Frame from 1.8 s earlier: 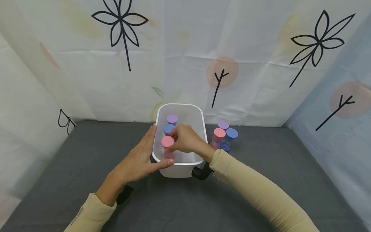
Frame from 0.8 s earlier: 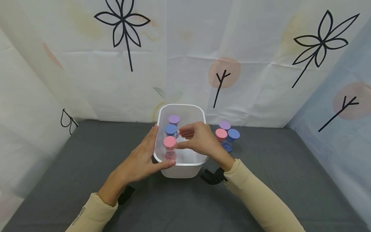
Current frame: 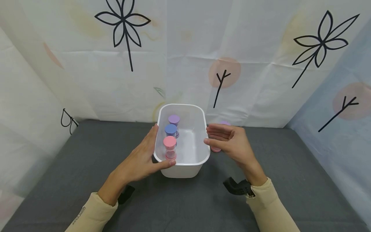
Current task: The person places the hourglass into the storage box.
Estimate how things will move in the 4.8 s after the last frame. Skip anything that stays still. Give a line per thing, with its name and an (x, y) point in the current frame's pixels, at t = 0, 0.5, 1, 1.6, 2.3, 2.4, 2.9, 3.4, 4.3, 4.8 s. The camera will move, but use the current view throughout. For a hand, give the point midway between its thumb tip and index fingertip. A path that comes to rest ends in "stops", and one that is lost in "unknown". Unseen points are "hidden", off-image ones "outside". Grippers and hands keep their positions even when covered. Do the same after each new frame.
blue hourglass: (232, 139) (232, 139) (232, 139) (232, 139) (230, 140) (230, 140) (238, 133) (245, 127) (216, 138) (196, 138)
right hand: (206, 134) (221, 130) (238, 127) (233, 132) (229, 134) (230, 135) (241, 126) (252, 118) (219, 132) (192, 135)

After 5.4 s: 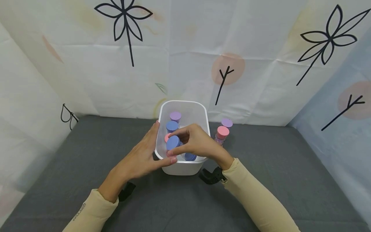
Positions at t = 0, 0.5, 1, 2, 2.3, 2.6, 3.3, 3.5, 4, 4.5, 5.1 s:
blue hourglass: (181, 148) (174, 152) stops
right hand: (166, 148) (166, 156) (166, 157) (167, 155) (167, 152) (170, 148) (199, 135) (203, 132) (224, 122) (232, 122) (228, 130)

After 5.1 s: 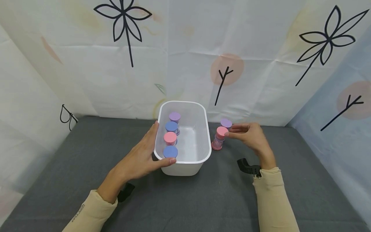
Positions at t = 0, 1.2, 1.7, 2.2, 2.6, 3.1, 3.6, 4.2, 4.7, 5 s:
pink hourglass: (220, 138) (222, 137) (234, 129) (240, 124) (229, 123) (205, 115) (194, 122) (191, 127) (189, 127) (186, 130)
right hand: (228, 131) (220, 134) (232, 122) (237, 113) (223, 114) (197, 108) (186, 119) (182, 125) stops

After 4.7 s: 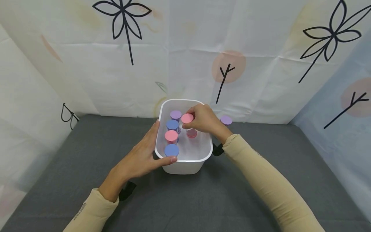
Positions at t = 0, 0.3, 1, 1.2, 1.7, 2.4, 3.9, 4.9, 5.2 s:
pink hourglass: (190, 126) (187, 128) (184, 130) stops
purple hourglass: (225, 122) (225, 122) (225, 122) (225, 122) (225, 122) (225, 122) (225, 122) (224, 125) (233, 117)
right hand: (182, 123) (183, 124) (181, 128) (181, 126) (183, 119) (197, 123) (227, 117) (226, 115) (238, 106)

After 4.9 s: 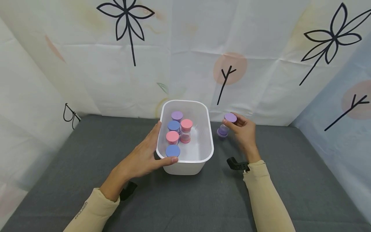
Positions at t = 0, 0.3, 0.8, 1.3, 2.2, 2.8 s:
purple hourglass: (227, 125) (236, 117) (242, 118) (207, 132) (191, 141) (185, 145)
right hand: (227, 117) (239, 108) (240, 105) (200, 126) (182, 142) (182, 146)

